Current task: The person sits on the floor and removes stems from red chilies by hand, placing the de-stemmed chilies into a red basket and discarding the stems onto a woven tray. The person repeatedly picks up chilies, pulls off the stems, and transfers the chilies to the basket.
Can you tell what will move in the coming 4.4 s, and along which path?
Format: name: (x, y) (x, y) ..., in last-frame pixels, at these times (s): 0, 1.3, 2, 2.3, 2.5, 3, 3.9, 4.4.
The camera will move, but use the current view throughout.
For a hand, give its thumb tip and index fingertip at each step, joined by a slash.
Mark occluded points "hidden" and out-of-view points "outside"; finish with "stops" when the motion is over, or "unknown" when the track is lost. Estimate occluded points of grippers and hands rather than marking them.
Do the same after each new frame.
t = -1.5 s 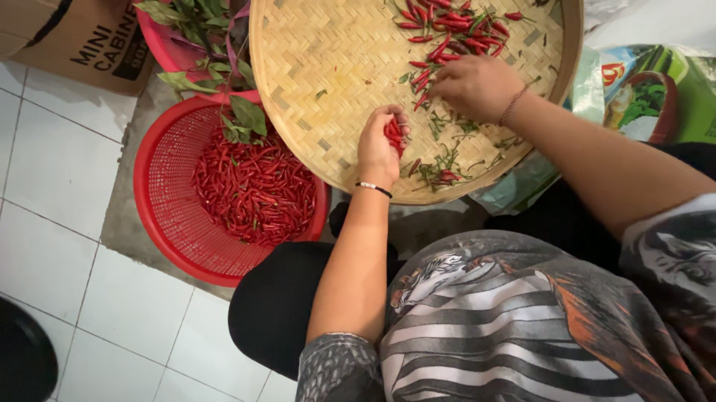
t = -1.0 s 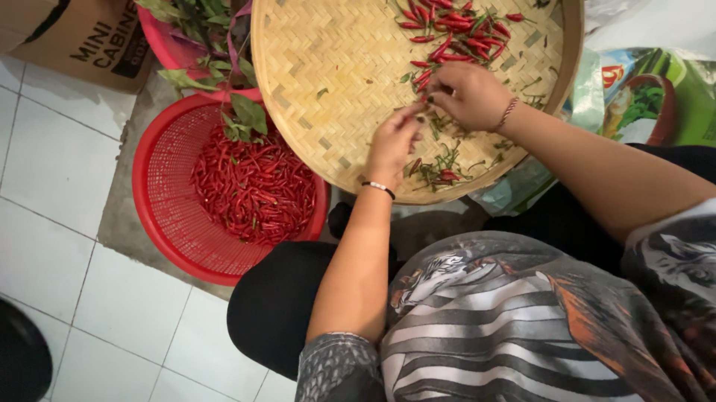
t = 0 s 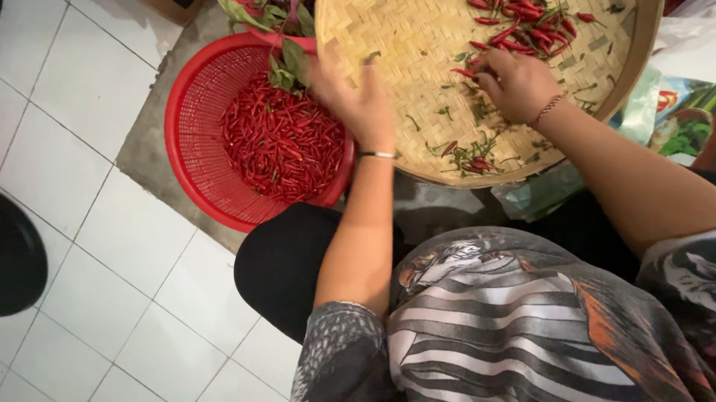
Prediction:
left hand: (370, 62)/(328, 50) (443, 98)/(446, 89) (436, 92)/(444, 90) (446, 94)/(448, 93) (434, 92)/(440, 96) (437, 94)/(443, 87) (422, 85)/(433, 91) (448, 87)/(453, 82)
right hand: (480, 78)/(482, 69) (478, 73)/(486, 69) (498, 50)/(498, 41) (464, 97)/(469, 89) (458, 107)/(459, 102) (487, 41)/(489, 39) (476, 82)/(473, 81) (489, 42)/(489, 45)

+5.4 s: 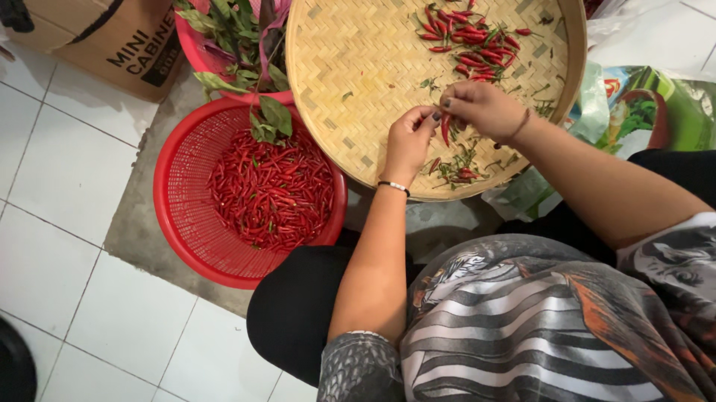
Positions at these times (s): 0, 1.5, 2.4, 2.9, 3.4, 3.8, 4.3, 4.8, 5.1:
handful of red chilies: hidden (426, 137) (429, 141) (431, 137) (452, 141) (446, 142) (434, 131) (443, 139) (434, 138)
left hand: (435, 115)/(439, 114) (424, 118)/(429, 116) (428, 116)/(429, 113) (427, 120)/(433, 117) (453, 117)/(456, 115) (447, 117)/(449, 116) (426, 114)/(429, 115) (443, 115)/(443, 112) (431, 117)/(437, 120)
right hand: (444, 104)/(442, 113) (499, 80)/(500, 70) (456, 116)/(452, 115) (493, 84)/(488, 82) (478, 116)/(480, 108) (471, 120)/(468, 118) (478, 95)/(485, 91) (467, 110)/(468, 104) (474, 128)/(469, 123)

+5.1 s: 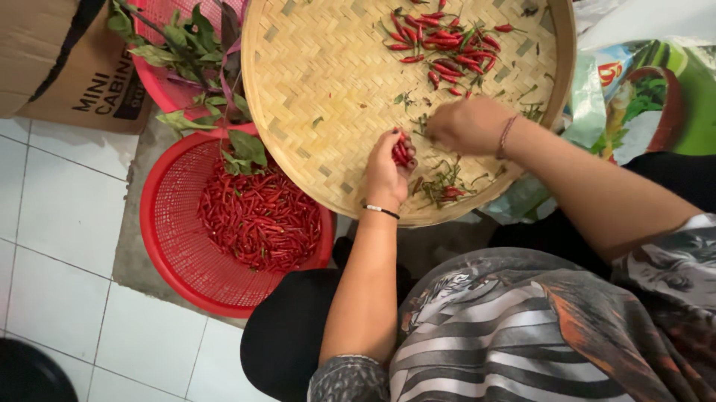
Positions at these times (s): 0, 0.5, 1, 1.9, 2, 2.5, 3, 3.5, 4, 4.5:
handful of red chilies: (401, 152) (417, 160) (419, 159) (411, 161) (407, 157) (414, 162) (362, 149) hidden hidden hidden
left hand: (395, 131)/(402, 134) (418, 134)/(424, 127) (418, 143)/(425, 147) (410, 135)/(411, 136) (406, 135)/(408, 135) (415, 133)/(417, 127) (349, 127)/(352, 127) (270, 143)/(223, 157) (348, 113)/(287, 102) (340, 116)/(300, 101)
right hand: (437, 140)/(433, 134) (441, 109)/(440, 102) (476, 104)/(467, 101) (438, 136)/(439, 135) (451, 102)/(464, 102) (435, 112)/(438, 107) (420, 122)/(418, 120) (405, 75)/(409, 66) (348, 106)/(337, 92) (416, 93)/(401, 69)

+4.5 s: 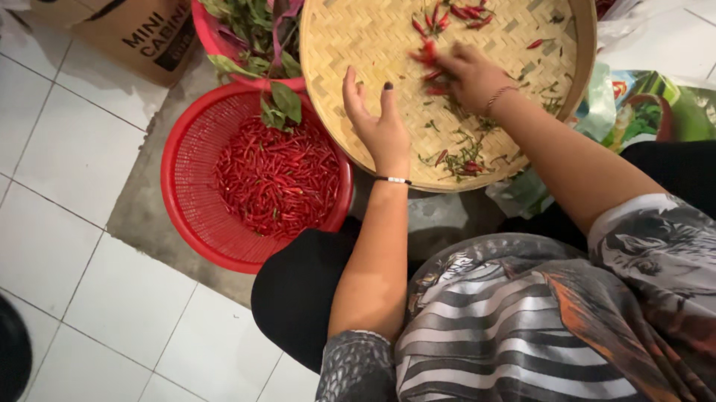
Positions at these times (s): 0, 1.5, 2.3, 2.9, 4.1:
left hand: (389, 87)/(352, 68) (481, 150)/(484, 147) (463, 132)/(465, 132) (447, 135)/(450, 130) (445, 131)/(450, 132)
right hand: (451, 85)/(440, 60) (488, 129)/(485, 134) (481, 133)/(481, 130) (502, 93)/(500, 83) (521, 76)/(520, 67)

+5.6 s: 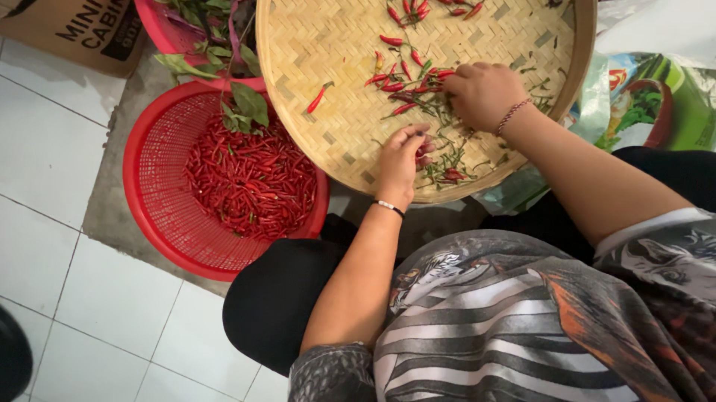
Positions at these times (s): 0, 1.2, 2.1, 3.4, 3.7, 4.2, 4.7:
red chili: (317, 99) (317, 99) (317, 99) (317, 99) (319, 95) (306, 115) hidden
left hand: (419, 135)/(427, 129) (401, 131)/(405, 121) (389, 120)/(397, 119) (364, 116)/(369, 107) (260, 138)/(223, 163) (304, 116)/(306, 111) (290, 117)/(270, 106)
right hand: (454, 96)/(450, 89) (428, 101)/(427, 105) (409, 131)/(403, 126) (366, 94)/(369, 99) (330, 91)/(331, 85) (325, 110)/(320, 104) (420, 33)/(428, 23)

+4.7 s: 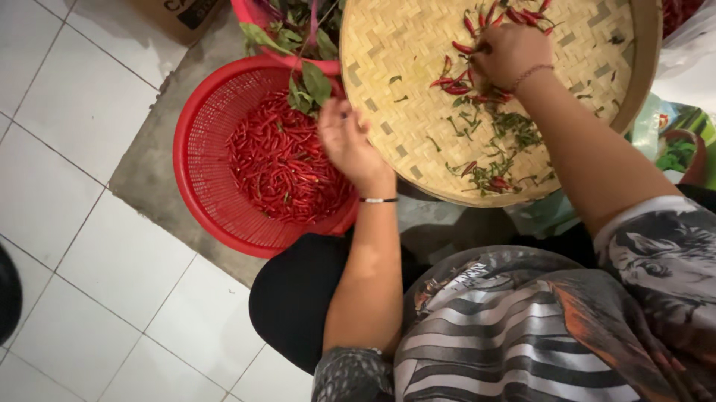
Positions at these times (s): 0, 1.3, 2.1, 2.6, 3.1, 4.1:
handful of red chilies: hidden hidden (429, 140) (435, 143) (441, 145) (444, 135)
left hand: (350, 111)/(330, 98) (432, 116)/(437, 109) (428, 117)/(432, 113) (454, 132)/(458, 125) (447, 126)/(450, 119) (440, 117)/(450, 128)
right hand: (476, 51)/(485, 43) (460, 120)/(456, 115) (481, 92)/(479, 79) (478, 119)/(472, 109) (502, 101)/(502, 96) (497, 165)/(492, 165)

